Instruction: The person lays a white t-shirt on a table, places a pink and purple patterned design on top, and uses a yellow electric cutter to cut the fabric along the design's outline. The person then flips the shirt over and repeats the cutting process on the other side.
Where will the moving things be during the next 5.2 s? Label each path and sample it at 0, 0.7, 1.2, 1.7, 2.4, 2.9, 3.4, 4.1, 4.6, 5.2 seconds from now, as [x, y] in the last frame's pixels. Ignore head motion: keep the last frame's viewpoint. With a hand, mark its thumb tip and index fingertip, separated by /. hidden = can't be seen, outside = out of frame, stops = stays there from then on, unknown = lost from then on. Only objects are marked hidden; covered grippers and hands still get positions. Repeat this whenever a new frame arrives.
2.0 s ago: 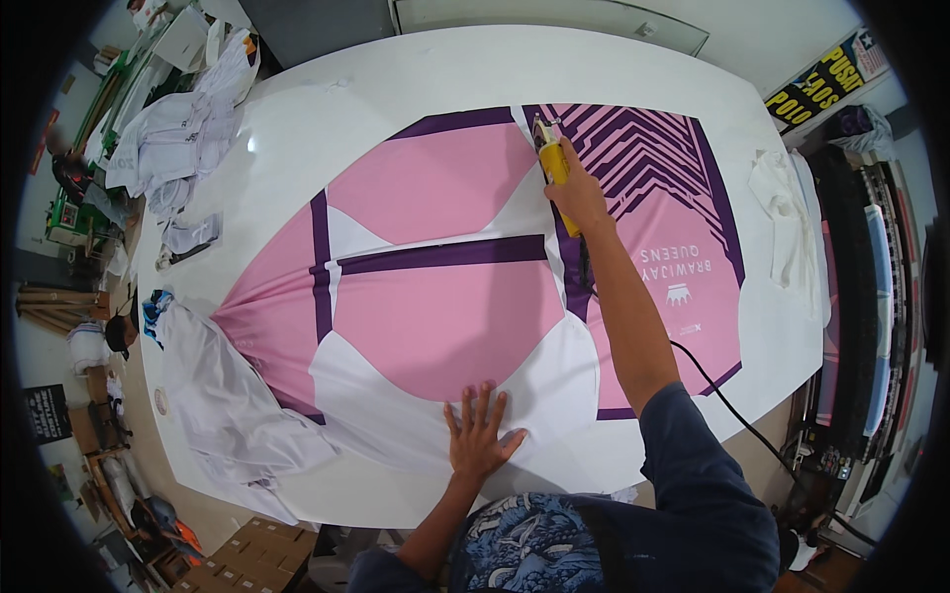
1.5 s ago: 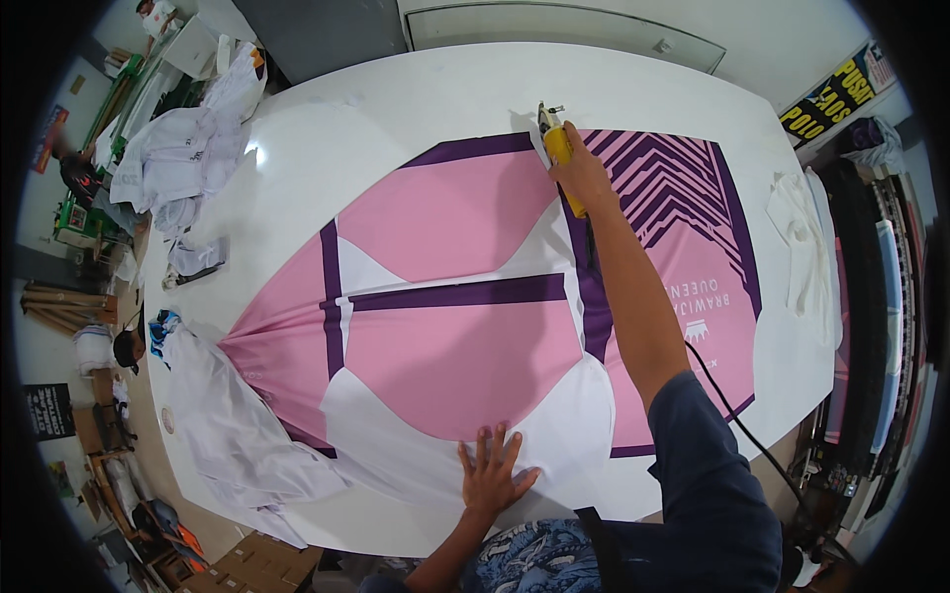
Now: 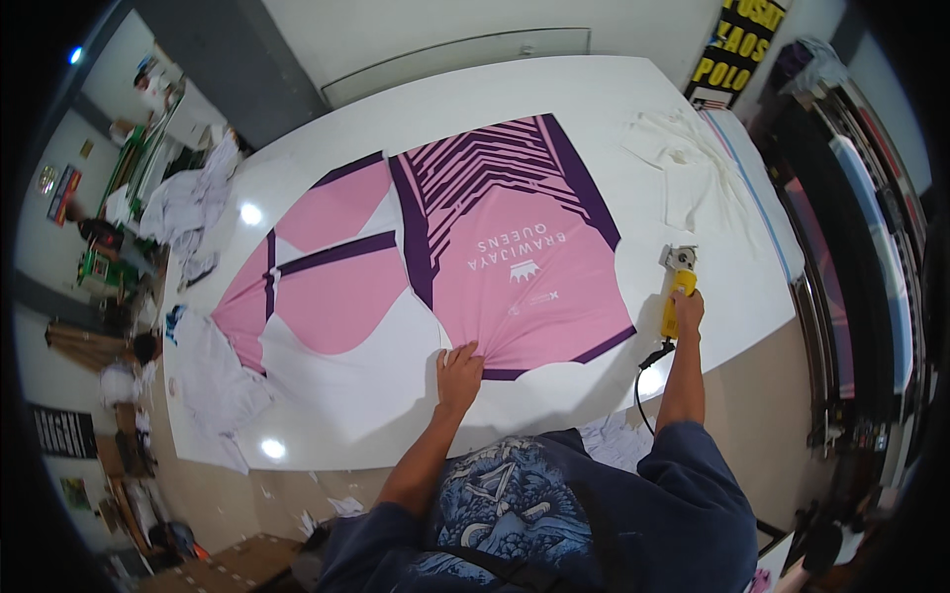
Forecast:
pink shirt panel with purple chevrons: [512, 245] [516, 272] [491, 293] [434, 451] [197, 532] [252, 501] stops
fabric with pink lettered shirt panel: [304, 304] [304, 304] [304, 304] [304, 304] [304, 304] [304, 304] [333, 288] [324, 325] [308, 346] [386, 319]
left hand: [482, 366]/[479, 363] [488, 417]/[488, 402] [496, 401]/[472, 378] [399, 449]/[416, 437] [219, 529]/[220, 542] [301, 450]/[289, 449] [358, 401]/[361, 394] [339, 372]/[348, 357] [246, 404]/[248, 380] [241, 291]/[247, 291]
right hand: [673, 293]/[689, 288] [477, 285]/[472, 258] [522, 325]/[513, 297] [405, 476]/[384, 469] [328, 423]/[323, 415] [389, 343]/[385, 323] [425, 292]/[451, 277] [514, 325]/[495, 311] [766, 221]/[766, 199] [634, 136]/[622, 134]

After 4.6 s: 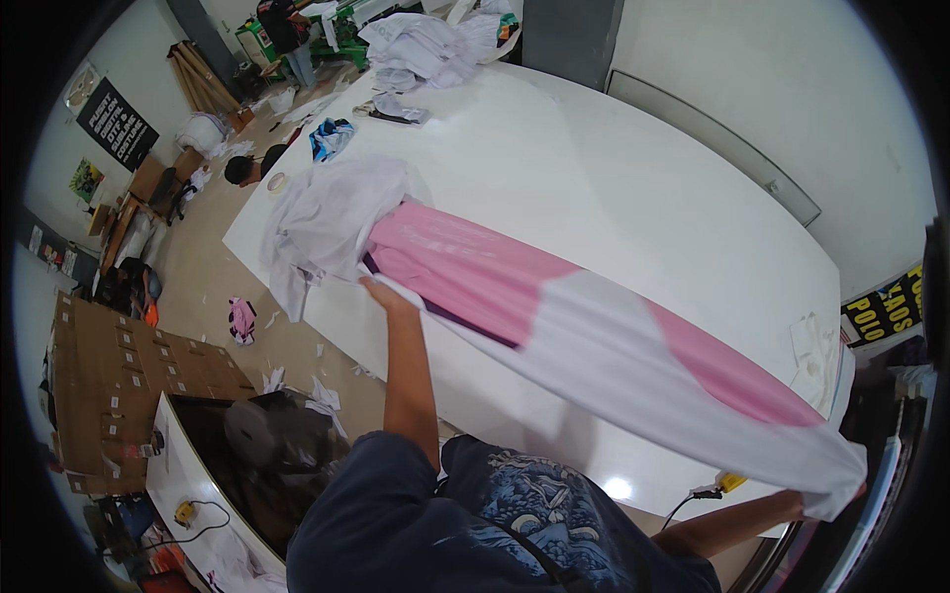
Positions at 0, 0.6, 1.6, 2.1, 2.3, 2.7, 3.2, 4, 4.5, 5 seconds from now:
yellow electric cutter: [730, 480] [730, 480] [730, 480] [730, 480] [730, 480] [741, 464] [737, 477] [668, 470] [577, 470] [566, 469]
fabric with pink lettered shirt panel: [512, 289] [548, 308] [576, 210] [569, 229] [571, 246] [567, 249] [567, 241] [572, 255] [563, 261] [565, 264]
left hand: [359, 266]/[377, 246] [436, 167]/[437, 172] [379, 209]/[385, 213] [388, 254]/[382, 260] [384, 279]/[378, 285] [496, 282]/[488, 267] [622, 280]/[617, 258] [580, 430]/[604, 408] [458, 331]/[449, 295] [532, 413]/[552, 388]
right hand: [840, 467]/[847, 454] [808, 340]/[801, 331] [760, 409]/[753, 410] [745, 425]/[744, 428] [752, 435]/[754, 437] [745, 454]/[748, 470] [748, 475]/[737, 477] [671, 480]/[661, 461] [549, 488]/[600, 472] [541, 488]/[586, 468]

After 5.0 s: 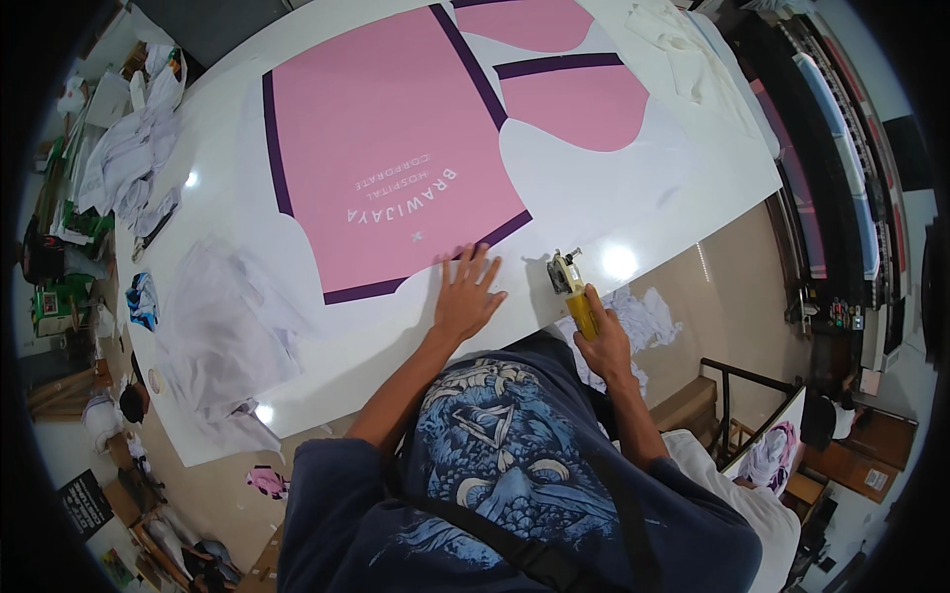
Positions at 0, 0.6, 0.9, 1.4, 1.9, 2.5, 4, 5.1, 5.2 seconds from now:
yellow electric cutter: [579, 304] [575, 260] [563, 240] [540, 209] [514, 180] [490, 157] [484, 122] [513, 106] [510, 100]
left hand: [503, 293]/[494, 257] [529, 298]/[529, 264] [529, 300]/[530, 265] [530, 301]/[532, 265] [533, 300]/[536, 264] [536, 301]/[535, 267] stops
right hand: [579, 336]/[592, 285] [578, 298]/[585, 245] [575, 282]/[579, 227] [559, 254]/[563, 198] [541, 224]/[549, 171] [522, 196]/[541, 148] [526, 165]/[550, 119] [538, 162]/[546, 113] [535, 156]/[543, 107]

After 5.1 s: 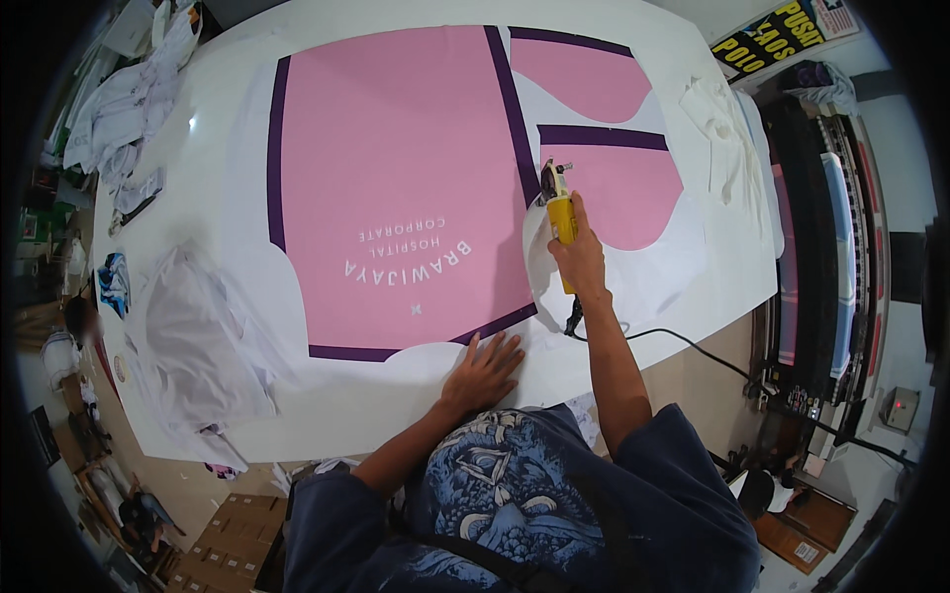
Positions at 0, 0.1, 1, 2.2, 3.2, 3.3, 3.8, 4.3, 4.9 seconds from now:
yellow electric cutter: [561, 215] [559, 209] [540, 128] [522, 64] [560, 54] [578, 71] [684, 129] [705, 212] [643, 320]
fabric with pink lettered shirt panel: [401, 196] [401, 196] [401, 196] [401, 196] [401, 196] [401, 196] [401, 196] [465, 152] [548, 149]
fabric piece with two pink sleeves: hidden hidden hidden hidden [584, 173] [592, 179] [678, 188] stops
left hand: [515, 385]/[520, 353] [515, 385]/[521, 353] [511, 388]/[519, 359] [513, 390]/[520, 363] [573, 333]/[570, 296] [588, 334]/[587, 298] [616, 248]/[614, 220] [594, 118]/[575, 97] [397, 180]/[367, 167]
right hand: [557, 246]/[580, 193] [556, 239]/[578, 186] [536, 154]/[555, 108] [518, 85]/[534, 46] [556, 53]/[559, 44] [577, 71]/[580, 59] [684, 128]/[698, 118] [708, 216]/[711, 191] [643, 350]/[652, 297]

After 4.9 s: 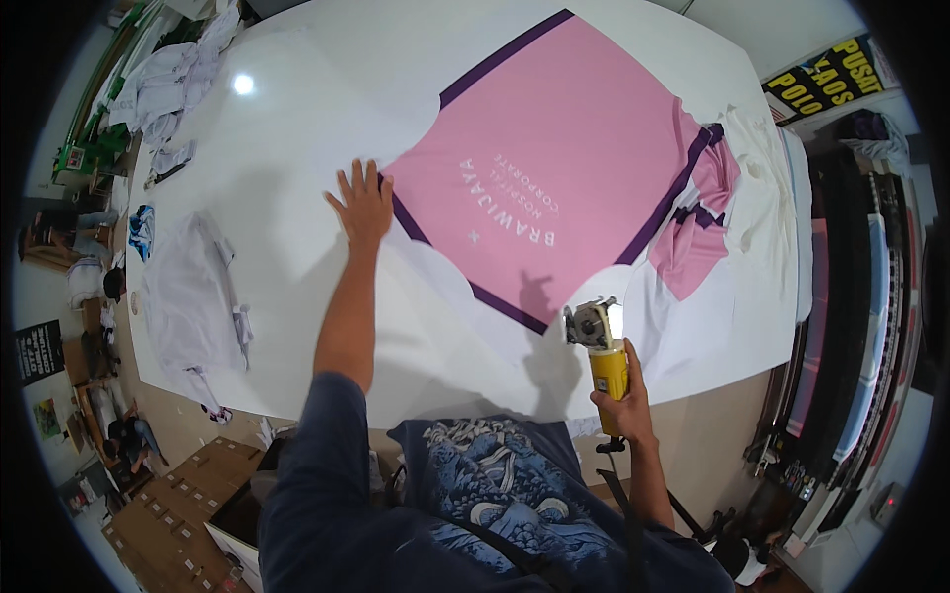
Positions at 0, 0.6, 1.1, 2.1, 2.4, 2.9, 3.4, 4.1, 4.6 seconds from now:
yellow electric cutter: [606, 365] [558, 369] [554, 356] [551, 353] [549, 351] [540, 341] [509, 320] [477, 315] [472, 339]
left hand: [387, 181]/[363, 165] [476, 356]/[476, 329] [481, 365]/[486, 341] unknown
right hand: [595, 397]/[624, 342] [568, 399]/[568, 351] [568, 385]/[562, 336] [566, 381]/[557, 332] [565, 380]/[555, 330] [557, 371]/[546, 321] [528, 349]/[512, 297] [493, 348]/[486, 291] [470, 373]/[493, 323]

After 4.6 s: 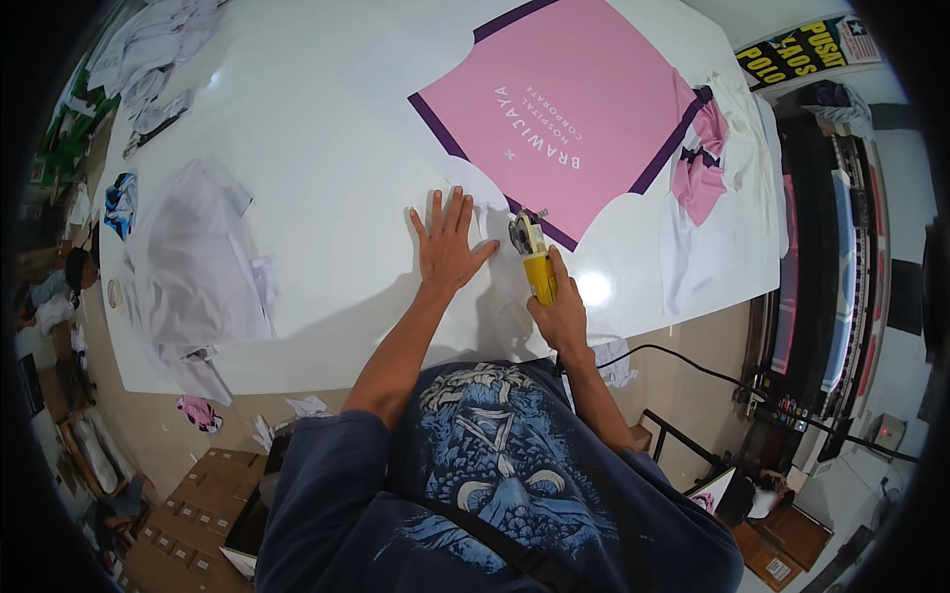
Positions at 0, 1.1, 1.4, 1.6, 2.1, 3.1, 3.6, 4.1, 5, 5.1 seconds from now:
yellow electric cutter: [536, 267] [535, 229] [530, 212] [522, 201] [496, 180] [491, 182] [468, 149] [415, 77] [616, 165] [644, 194]
white fabric offcut: hidden hidden hidden hidden hidden hidden [480, 263] [455, 203] [219, 278] [219, 278]
left hand: [494, 243]/[466, 197] [497, 247]/[469, 201] [498, 249]/[470, 203] [498, 251]/[471, 204] [500, 250]/[472, 207] [478, 224]/[463, 193] [481, 224]/[467, 195] [486, 230]/[471, 199] [504, 170]/[501, 164] [510, 120]/[505, 105]
right hand: [536, 302]/[556, 249] [540, 262]/[551, 204] [538, 243]/[541, 185] [533, 232]/[532, 173] [511, 208]/[500, 151] [500, 211]/[496, 153] [478, 178]/[474, 120] [422, 100]/[417, 50] [612, 173]/[617, 149] [640, 203]/[642, 182]

